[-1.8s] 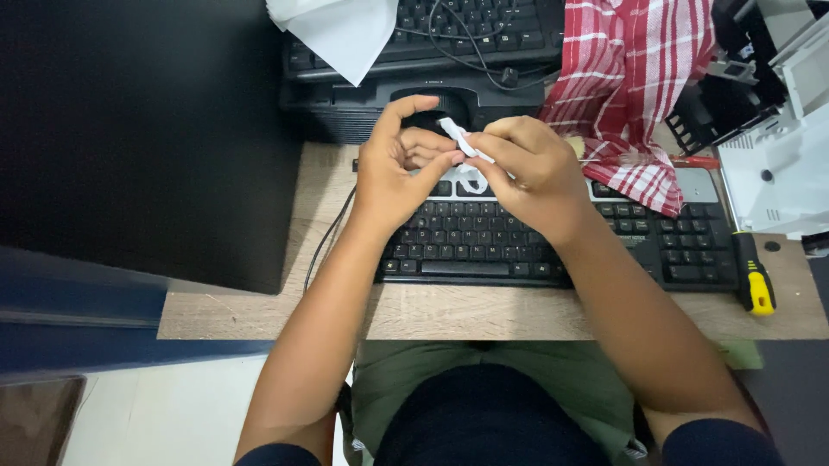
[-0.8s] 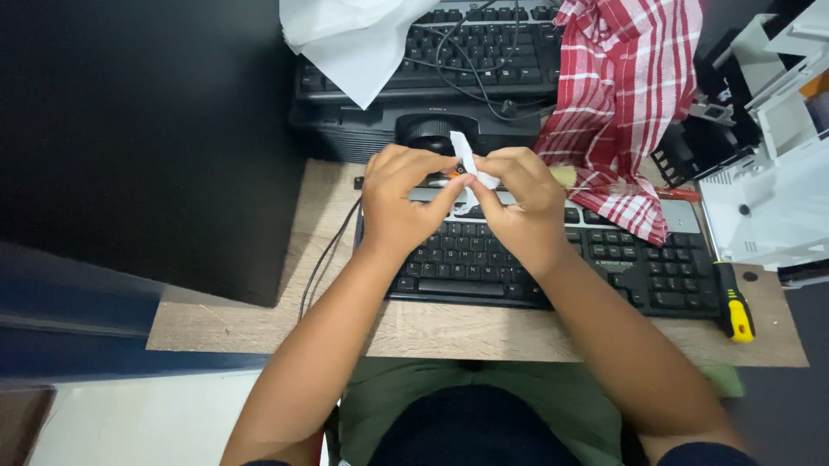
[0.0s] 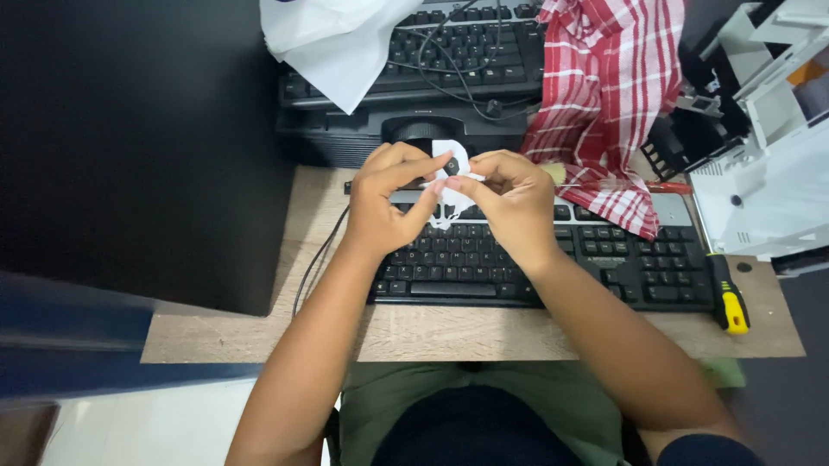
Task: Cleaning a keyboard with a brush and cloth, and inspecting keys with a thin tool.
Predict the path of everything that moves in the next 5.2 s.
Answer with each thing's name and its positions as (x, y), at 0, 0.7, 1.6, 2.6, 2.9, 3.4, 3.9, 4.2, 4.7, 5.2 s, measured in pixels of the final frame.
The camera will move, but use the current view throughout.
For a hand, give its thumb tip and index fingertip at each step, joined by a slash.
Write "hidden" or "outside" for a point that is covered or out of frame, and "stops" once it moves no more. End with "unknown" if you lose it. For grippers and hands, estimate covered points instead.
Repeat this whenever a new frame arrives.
black keycap: (451, 167) (443, 167) hidden (432, 177) (438, 183) (440, 186) (442, 182) (443, 189) (435, 189) (434, 187)
left hand: (444, 180)/(453, 159) (447, 177)/(444, 155) (452, 191)/(443, 180) (441, 184)/(435, 169) (445, 190)/(438, 173) (446, 193)/(439, 176) (446, 193)/(437, 174) (450, 200)/(444, 183) (441, 204)/(439, 183) (439, 203)/(436, 181)
right hand: (450, 178)/(465, 171) (458, 173)/(458, 166) (451, 186)/(447, 180) (454, 184)/(443, 189) (462, 177)/(449, 177) (463, 175)/(446, 179) (476, 182)/(459, 179) (464, 182)/(453, 186) (458, 185)/(447, 189) (456, 188)/(446, 191)

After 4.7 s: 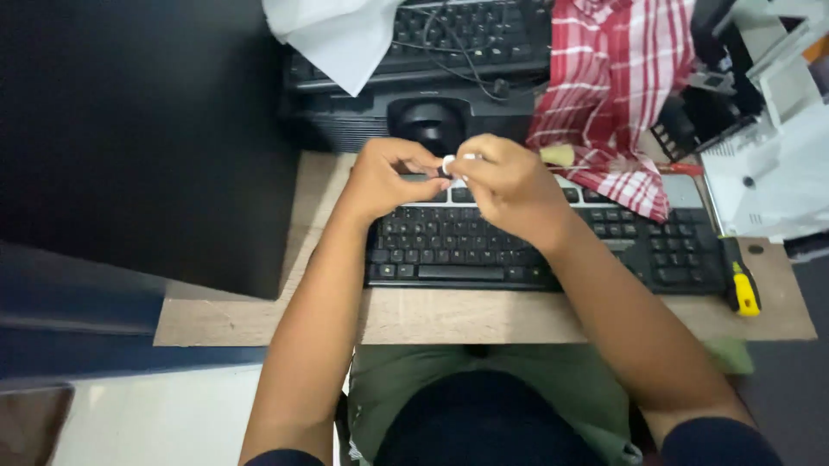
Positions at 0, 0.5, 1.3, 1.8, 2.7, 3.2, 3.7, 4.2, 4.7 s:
small torn white tissue: (452, 163) (451, 170) (451, 161) (451, 163) (467, 143) (467, 155) (460, 165) stops
black keycap: (442, 172) (440, 170) (445, 174) (443, 173) (459, 147) (450, 158) (452, 167) stops
left hand: (447, 187)/(445, 166) (445, 186)/(443, 164) (446, 189)/(445, 169) (447, 185)/(444, 165) (465, 160)/(466, 138) (454, 171)/(450, 150) (459, 177)/(455, 159) (458, 176)/(456, 158) (457, 179)/(451, 164)
right hand: (464, 167)/(453, 171) (463, 171)/(453, 174) (461, 165)/(451, 167) (462, 168)/(454, 168) (477, 150)/(467, 151) (481, 162)/(471, 162) (476, 175)/(465, 172) stops

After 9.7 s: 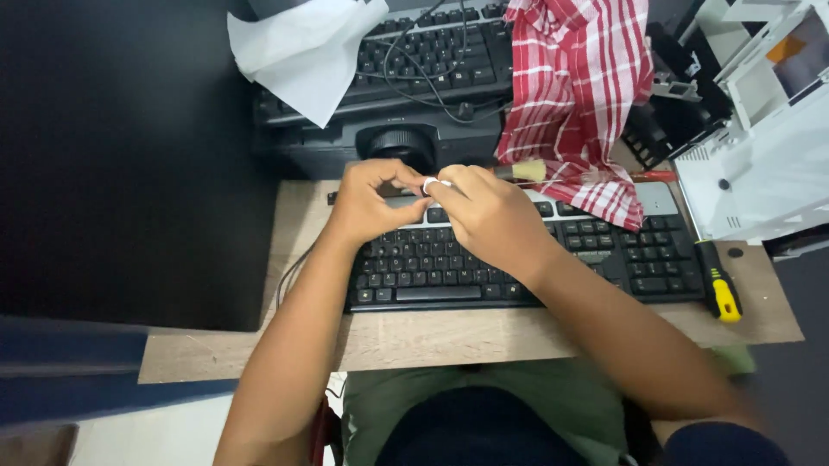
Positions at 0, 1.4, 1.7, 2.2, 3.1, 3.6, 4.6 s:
small torn white tissue: (430, 184) (436, 180) (437, 178) (454, 185) (446, 174) (438, 177) (440, 181)
black keycap: (424, 190) (426, 188) (426, 183) (440, 181) (428, 175) (426, 181) (428, 182)
left hand: (431, 203)/(426, 186) (430, 197)/(424, 184) (429, 192)/(424, 177) (440, 195)/(433, 178) (429, 188)/(429, 158) (429, 198)/(426, 168) (433, 196)/(436, 169)
right hand: (449, 192)/(431, 189) (454, 195)/(432, 186) (452, 191)/(434, 183) (446, 183)/(447, 173) (456, 185)/(441, 171) (449, 183)/(432, 173) (452, 190)/(439, 177)

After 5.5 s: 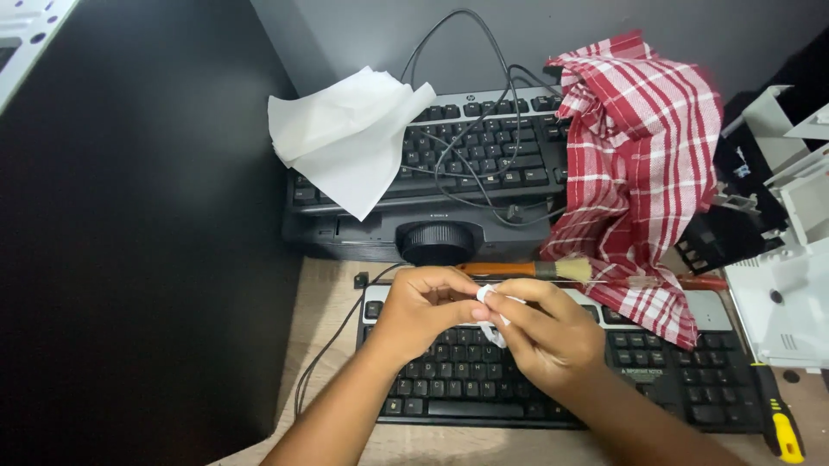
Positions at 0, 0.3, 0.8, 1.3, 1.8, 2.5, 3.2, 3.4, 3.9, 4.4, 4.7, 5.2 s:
black keycap: (487, 293) (491, 291) (478, 277) (480, 285) (478, 293) (472, 293) (469, 289) (474, 293) (468, 288) (486, 297) (486, 301) (479, 303)
left hand: (489, 312)/(485, 298) (482, 294)/(491, 279) (475, 284)/(474, 272) (479, 293)/(479, 285) (483, 305)/(483, 288) (480, 304)/(481, 284) (477, 298)/(478, 283) (479, 303)/(480, 286) (479, 298)/(468, 284) (490, 310)/(485, 295) (487, 315)/(489, 295) (485, 321)/(480, 297)
right hand: (496, 309)/(487, 296) (503, 293)/(504, 284) (505, 311)/(489, 295) (497, 296)/(497, 289) (499, 303)/(492, 296) (496, 307)/(485, 290) (493, 309)/(483, 293) (501, 300)/(487, 286) (491, 296)/(477, 285) (499, 298)/(496, 284) (498, 308)/(504, 298) (499, 310)/(496, 303)

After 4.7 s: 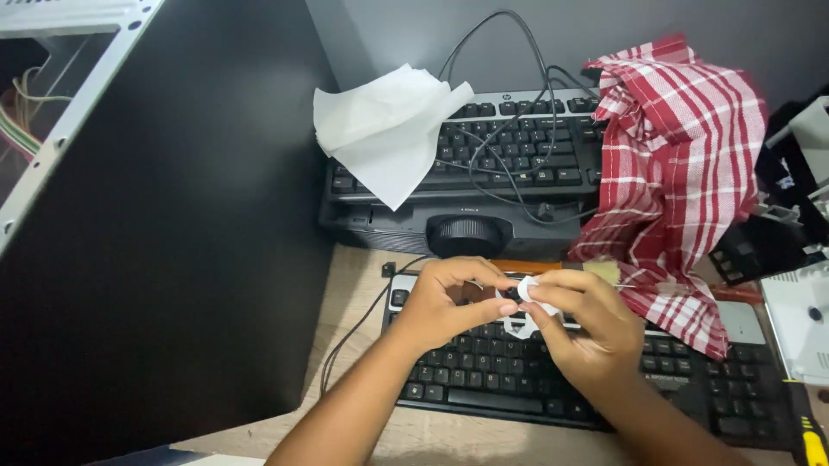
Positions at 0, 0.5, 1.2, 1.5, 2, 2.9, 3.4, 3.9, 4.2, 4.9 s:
black keycap: (513, 295) (505, 296) (503, 289) (502, 287) (500, 283) (508, 294) (502, 290) (504, 294) (511, 302) (504, 282)
left hand: (513, 308)/(517, 289) (511, 315)/(507, 290) (513, 307)/(514, 287) (515, 307)/(515, 290) (501, 297)/(503, 272) (511, 309)/(506, 280) (516, 300)/(510, 283) (517, 300)/(510, 291) (517, 305)/(511, 296) (507, 291)/(507, 271)
right hand: (524, 302)/(532, 292) (525, 304)/(523, 297) (532, 299)/(518, 290) (536, 300)/(519, 292) (541, 293)/(536, 289) (529, 297)/(518, 290) stops

